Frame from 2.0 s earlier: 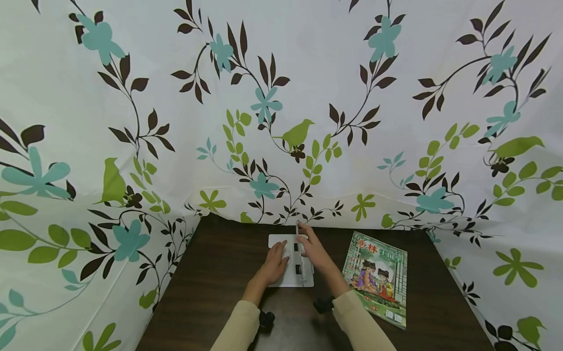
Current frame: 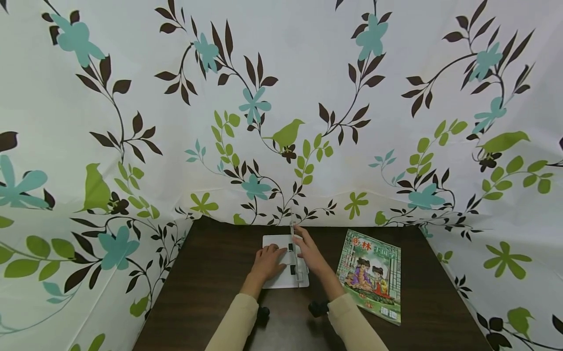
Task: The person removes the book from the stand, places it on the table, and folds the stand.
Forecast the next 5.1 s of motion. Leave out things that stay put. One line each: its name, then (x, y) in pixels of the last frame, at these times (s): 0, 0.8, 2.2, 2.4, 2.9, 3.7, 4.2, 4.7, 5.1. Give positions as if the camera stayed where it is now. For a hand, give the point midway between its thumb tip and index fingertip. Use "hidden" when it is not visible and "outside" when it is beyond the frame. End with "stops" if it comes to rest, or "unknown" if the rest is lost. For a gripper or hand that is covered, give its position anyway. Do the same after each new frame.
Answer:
white folding book stand: (289, 260) (289, 261) (283, 258) (282, 257) (278, 255) (277, 262) (278, 265) stops
left hand: (283, 261) (282, 257) (265, 240) (259, 244) (248, 252) (243, 266) stops
right hand: (292, 233) (294, 232) (273, 251) (268, 257) (263, 266) (260, 278) stops

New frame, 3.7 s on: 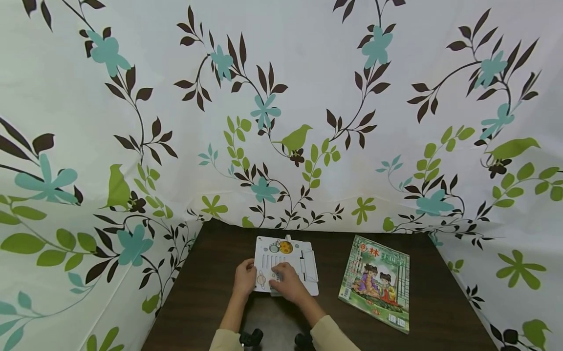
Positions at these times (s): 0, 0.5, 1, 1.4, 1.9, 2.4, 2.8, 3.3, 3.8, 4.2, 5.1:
left hand: (251, 267) (251, 269) (250, 271) (250, 271) (252, 276) (254, 291) (258, 296) (260, 301) (260, 299) (258, 297) (251, 286)
right hand: (267, 280) (267, 283) (269, 284) (270, 282) (293, 257) (307, 246) (304, 249) (303, 254) (303, 255) (306, 256) (309, 261)

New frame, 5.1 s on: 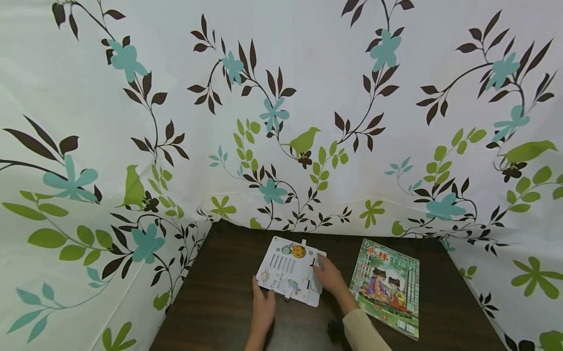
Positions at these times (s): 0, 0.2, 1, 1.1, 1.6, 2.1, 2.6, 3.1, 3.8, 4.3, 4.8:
left hand: (258, 286) (257, 284) (258, 273) (257, 272) (258, 266) (257, 256) (259, 250) (264, 243) (268, 240) (273, 239) (277, 238)
right hand: (316, 263) (316, 265) (316, 273) (316, 275) (316, 279) (314, 284) (313, 287) (311, 288) (309, 291) stops

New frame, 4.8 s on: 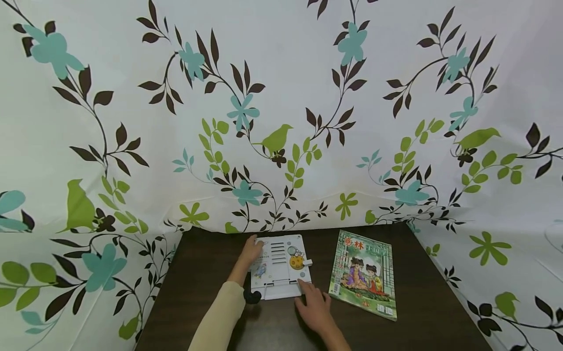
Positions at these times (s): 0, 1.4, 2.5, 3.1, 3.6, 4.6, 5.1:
left hand: (254, 240) (258, 289) (264, 299) (265, 300) (265, 299) (265, 298) (265, 293)

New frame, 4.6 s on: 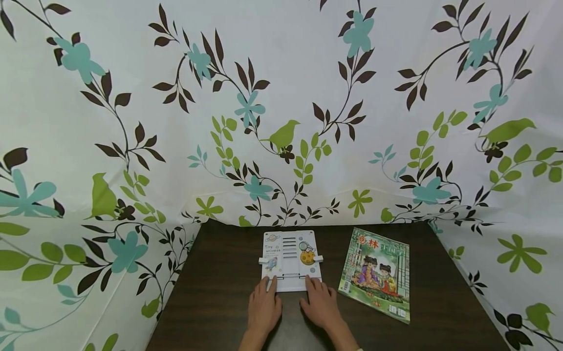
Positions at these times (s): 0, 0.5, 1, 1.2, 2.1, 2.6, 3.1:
left hand: (273, 292) (273, 287) (263, 270) stops
right hand: (301, 293) (303, 289) (307, 285) (306, 287) (305, 288) (315, 274) unknown

